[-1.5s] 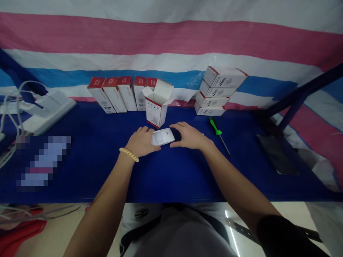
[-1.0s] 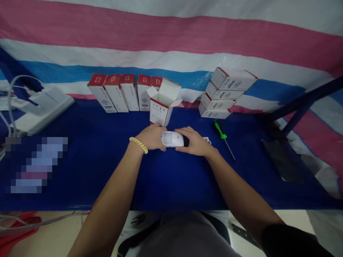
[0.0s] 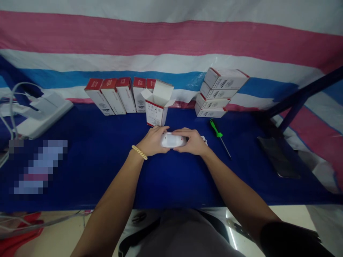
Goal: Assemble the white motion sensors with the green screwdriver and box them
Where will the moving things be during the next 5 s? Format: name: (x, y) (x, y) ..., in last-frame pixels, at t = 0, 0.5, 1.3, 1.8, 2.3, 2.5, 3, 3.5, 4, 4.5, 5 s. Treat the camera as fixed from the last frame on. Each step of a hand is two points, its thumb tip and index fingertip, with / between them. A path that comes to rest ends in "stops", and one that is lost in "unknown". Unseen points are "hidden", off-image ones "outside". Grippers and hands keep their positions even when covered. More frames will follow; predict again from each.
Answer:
left hand: (168, 149)/(170, 129) (166, 149)/(165, 125) (166, 147)/(168, 129) (166, 145)/(167, 127) (168, 145)/(169, 128) (167, 146)/(169, 128) (166, 145)/(168, 129) (167, 145)/(171, 126) (165, 143)/(167, 125) (169, 142)/(165, 115) (170, 145)/(165, 117)
right hand: (174, 149)/(170, 134) (173, 148)/(171, 132) (174, 148)/(168, 132) (173, 147)/(168, 130) (173, 147)/(168, 130) (174, 147)/(168, 131) (174, 147)/(167, 130) (175, 147)/(167, 131) (174, 146)/(167, 129) (175, 146)/(171, 126) (175, 146)/(170, 126)

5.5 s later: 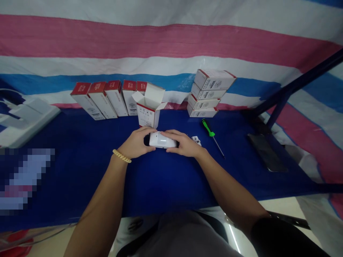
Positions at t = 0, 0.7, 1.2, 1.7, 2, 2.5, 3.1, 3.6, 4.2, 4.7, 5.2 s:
white motion sensor: (162, 141) (159, 139) (163, 133) (163, 133) (164, 134) (163, 137) (162, 139) (162, 137) (164, 140) (163, 141) (166, 137)
left hand: (155, 148)/(158, 131) (153, 147)/(154, 133) (156, 140)/(158, 132) (154, 134)/(156, 134) (155, 134)/(158, 133) (158, 137)/(158, 139) (156, 138)/(157, 140) (156, 137)/(158, 138) (156, 144)/(159, 141) (155, 144)/(160, 143) (158, 133)/(161, 135)
right hand: (167, 151)/(160, 132) (169, 147)/(163, 131) (176, 135)/(170, 124) (175, 137)/(170, 126) (172, 147)/(169, 126) (171, 146)/(168, 128) (171, 149)/(169, 130) (171, 148)/(169, 128) (172, 150)/(169, 130) (173, 153)/(167, 132) (171, 144)/(170, 128)

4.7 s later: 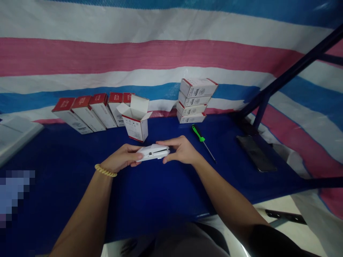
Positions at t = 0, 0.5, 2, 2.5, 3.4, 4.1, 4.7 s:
white motion sensor: (153, 152) (155, 147) (158, 144) (156, 139) stops
left hand: (144, 156)/(151, 154) (146, 144)/(151, 145) (157, 149)/(150, 134) (156, 142)/(149, 133) (159, 149)/(154, 135) stops
right hand: (163, 164)/(156, 142) (160, 155)/(158, 138) (161, 155)/(155, 136) (156, 151)/(156, 131) (164, 150)/(160, 132) (164, 151)/(161, 134) (164, 152)/(158, 135)

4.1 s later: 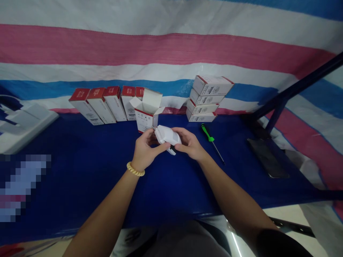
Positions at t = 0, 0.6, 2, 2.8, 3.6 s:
white motion sensor: (168, 137) (167, 137) (156, 133) (164, 135) (171, 148)
left hand: (170, 144)/(163, 130) (169, 143)/(162, 132) (147, 125)/(147, 128) (164, 141)/(158, 130) (166, 155)/(173, 141)
right hand: (174, 147)/(171, 130) (173, 148)/(168, 131) (166, 147)/(165, 128) (175, 138)/(173, 129) (271, 170)/(285, 166)

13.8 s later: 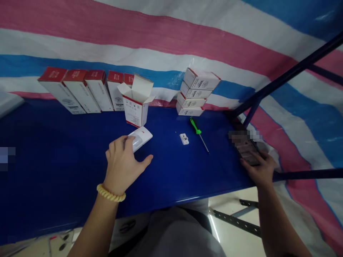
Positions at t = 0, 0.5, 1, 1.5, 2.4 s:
left hand: (149, 154)/(135, 137) (144, 145)/(136, 132) (145, 145)/(141, 131) (142, 145)/(142, 128) (144, 144)/(143, 126)
right hand: (241, 158)/(250, 151) (241, 158)/(244, 157) (241, 158)/(246, 153) (240, 159)/(253, 149) (241, 158)/(245, 157)

